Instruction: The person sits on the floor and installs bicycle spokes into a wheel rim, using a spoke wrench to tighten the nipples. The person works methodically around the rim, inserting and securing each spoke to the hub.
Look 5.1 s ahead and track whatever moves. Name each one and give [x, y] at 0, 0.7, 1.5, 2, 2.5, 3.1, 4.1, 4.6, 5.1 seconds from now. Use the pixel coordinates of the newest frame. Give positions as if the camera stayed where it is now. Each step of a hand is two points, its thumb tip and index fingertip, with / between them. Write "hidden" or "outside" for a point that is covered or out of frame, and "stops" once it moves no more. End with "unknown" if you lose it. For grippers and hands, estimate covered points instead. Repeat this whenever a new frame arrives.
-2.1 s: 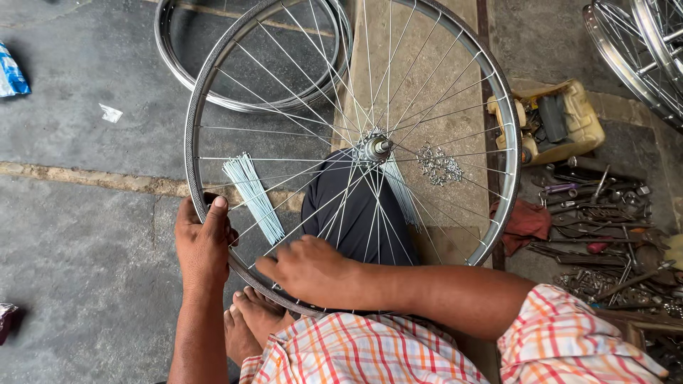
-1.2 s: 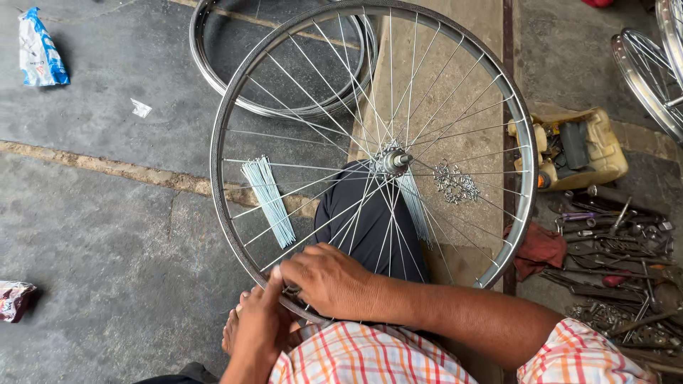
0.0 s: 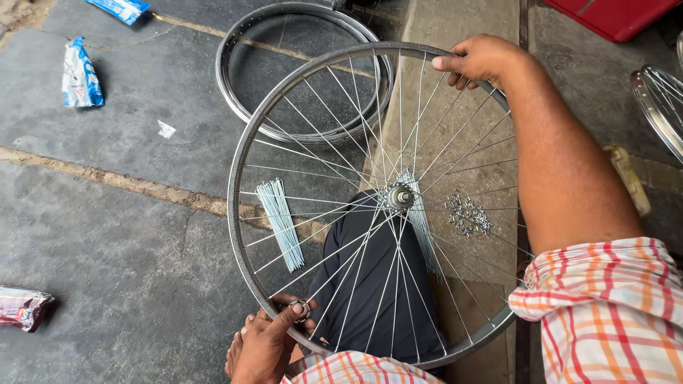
spoked bicycle wheel: [397, 198] [416, 205] [419, 204] [432, 215] [444, 211] [465, 177] [479, 151] [476, 140] [493, 131]
round metal spoke wrench: [300, 310] [313, 318] [322, 316] [332, 327] [347, 324] [374, 289] [394, 257] [413, 229] [420, 233]
left hand: [299, 307]/[298, 303] [315, 313]/[314, 311] [321, 309]/[323, 308] [335, 323]/[333, 317] [334, 313]/[350, 318] [345, 272]/[358, 280] [368, 225]/[365, 229] [360, 196]/[356, 204] [386, 185]/[379, 196]
right hand: [432, 67]/[441, 68] [432, 55]/[433, 19] [414, 58]/[397, 34] [399, 68]/[393, 51] [395, 146]/[391, 134] [385, 284]/[371, 273] [406, 270]/[394, 249] [425, 243]/[418, 231] [425, 236]/[421, 225]

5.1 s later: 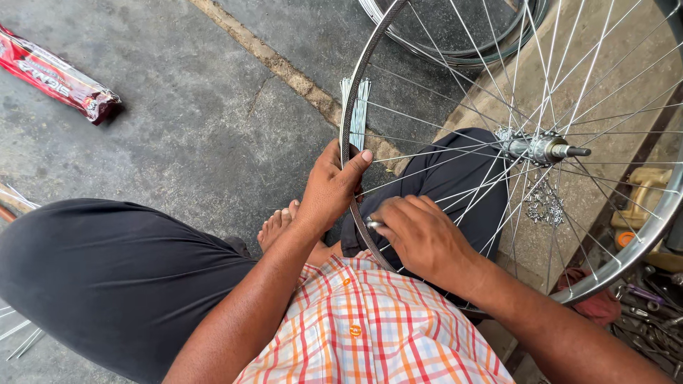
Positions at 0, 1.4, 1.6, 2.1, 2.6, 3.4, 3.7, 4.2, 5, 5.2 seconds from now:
spoked bicycle wheel: [528, 147] [551, 180] [541, 182] [519, 180] [482, 175] [406, 184] [382, 193] [346, 205] [330, 209] [330, 205]
round metal spoke wrench: [376, 224] [391, 258] [388, 268] [353, 237] [319, 239] [250, 243] [226, 252] [196, 265] [182, 270] [177, 267]
left hand: [369, 153]/[359, 161] [387, 178]/[374, 181] [371, 176]/[364, 179] [342, 168]/[344, 180] [311, 167]/[315, 178] [239, 174]/[252, 179] [216, 185]/[232, 188] [184, 195]/[201, 198] [169, 200]/[189, 197] [169, 198]/[188, 199]
right hand: [380, 230]/[381, 216] [400, 273]/[395, 251] [397, 280]/[394, 266] [356, 233]/[353, 223] [326, 243]/[319, 222] [260, 248]/[254, 225] [229, 261]/[227, 235] [203, 272]/[200, 248] [188, 275]/[181, 252] [186, 278]/[179, 256]

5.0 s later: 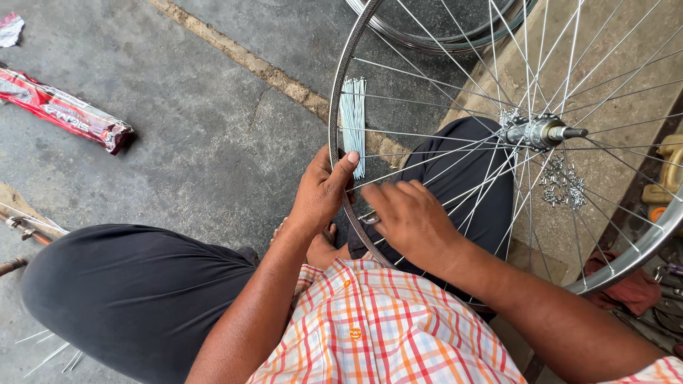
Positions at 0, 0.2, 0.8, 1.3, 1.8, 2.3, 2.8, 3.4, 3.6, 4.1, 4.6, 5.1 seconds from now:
spoked bicycle wheel: [529, 132] [529, 128] [534, 133] [531, 137] [529, 139] [559, 139] [579, 142] [593, 153] [596, 155] [606, 155] [642, 137] outside
round metal spoke wrench: [370, 219] [368, 216] [372, 214] [369, 220] [386, 242] [405, 220] [424, 222] [438, 228] [438, 232] [445, 216] [477, 202] [513, 188]
left hand: [355, 154]/[354, 155] [355, 152]/[355, 157] [357, 154]/[356, 159] [354, 157]/[354, 165] [352, 155]/[353, 162] [390, 156]/[384, 162] [412, 158]/[404, 163] [425, 165]/[415, 171] [428, 166]/[420, 171] [438, 148]/[430, 161] [470, 129]/[456, 145] [507, 116]/[489, 131]
right hand: [374, 224]/[369, 201] [375, 225]/[370, 204] [379, 225]/[375, 202] [375, 226]/[367, 204] [390, 260]/[386, 239] [405, 215]/[404, 206] [429, 234]/[423, 209] [441, 243]/[443, 220] [441, 239]/[438, 214] [451, 231]/[449, 209] [480, 219]/[483, 192] [513, 203]/[521, 181]

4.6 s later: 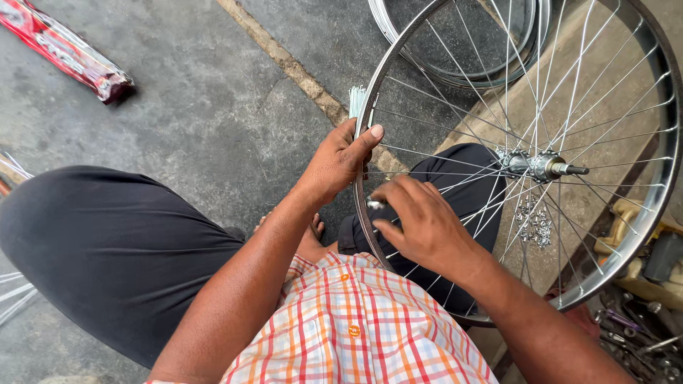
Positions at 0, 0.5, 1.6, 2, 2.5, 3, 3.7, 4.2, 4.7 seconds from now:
spoked bicycle wheel: [528, 164] [563, 158] [592, 150] [597, 134] [599, 116] [599, 103] [583, 110] [586, 123] [579, 124]
round metal spoke wrench: [377, 204] [411, 195] [433, 188] [435, 172] [438, 159] [441, 131] [427, 145] [447, 178] [422, 167]
left hand: [381, 127]/[372, 145] [417, 121]/[405, 138] [443, 110]/[428, 130] [446, 96]/[430, 116] [451, 78]/[433, 102] [415, 241]/[420, 236] [435, 61]/[425, 54] [439, 89]/[422, 83] [418, 97]/[412, 81]
right hand: [378, 222]/[383, 194] [411, 212]/[418, 188] [432, 196]/[436, 170] [434, 182]/[440, 151] [438, 168]/[442, 141] [442, 133]/[445, 113] [428, 156]/[430, 127] [445, 194]/[453, 175] [425, 163]/[426, 156]

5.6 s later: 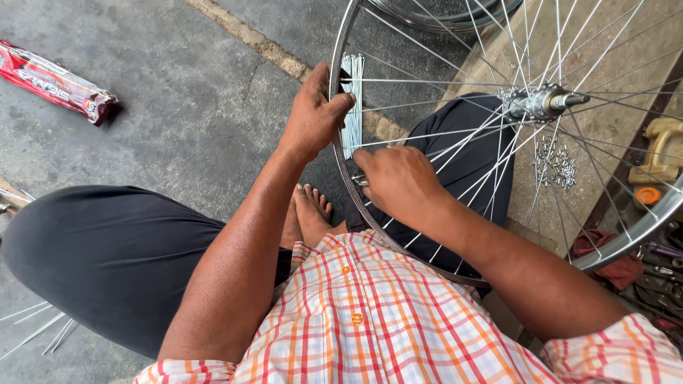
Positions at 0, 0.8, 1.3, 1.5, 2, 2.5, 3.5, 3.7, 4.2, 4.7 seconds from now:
spoked bicycle wheel: [528, 103] [527, 110] [520, 114] [520, 114] [519, 120] [514, 126] [518, 129] [519, 128] [519, 127] [516, 124]
round metal spoke wrench: [361, 179] [362, 183] [352, 188] [351, 185] [351, 192] [373, 183] [355, 199] [353, 201] [367, 203] [347, 199]
left hand: [351, 99]/[346, 80] [346, 104]/[342, 83] [342, 106]/[336, 86] [340, 106]/[335, 86] [340, 114]/[333, 98] [346, 113]/[335, 100] [347, 117]/[336, 105] [349, 116]/[337, 107] [353, 104]/[341, 101] [345, 101]/[332, 99]
right hand: [365, 191]/[367, 166] [361, 195]/[364, 167] [356, 196]/[356, 169] [355, 201]/[355, 176] [357, 211]/[355, 187] [380, 203]/[378, 188] [361, 216]/[360, 187] [362, 203]/[357, 183] [372, 209]/[368, 192] [350, 201]/[346, 187]

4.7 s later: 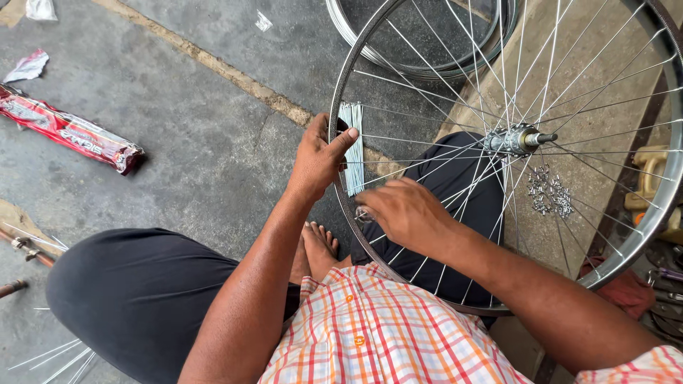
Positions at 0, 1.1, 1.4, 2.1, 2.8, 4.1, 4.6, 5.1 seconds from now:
spoked bicycle wheel: [509, 142] [496, 152] [486, 151] [464, 168] [453, 159] [445, 166] stops
round metal spoke wrench: [363, 213] [350, 222] [334, 211] [319, 221] [311, 206] [303, 212] stops
left hand: [358, 129]/[345, 129] [344, 138]/[334, 135] [336, 122]/[326, 120] [317, 132]/[309, 117] [311, 127]/[300, 108] [309, 136]/[300, 124] stops
right hand: [365, 215]/[361, 203] [357, 236]/[353, 213] [341, 212]/[336, 198] [321, 236]/[313, 208] [313, 223]/[305, 193] [308, 227]/[305, 205] [307, 224]/[302, 200] [307, 220]/[305, 197]

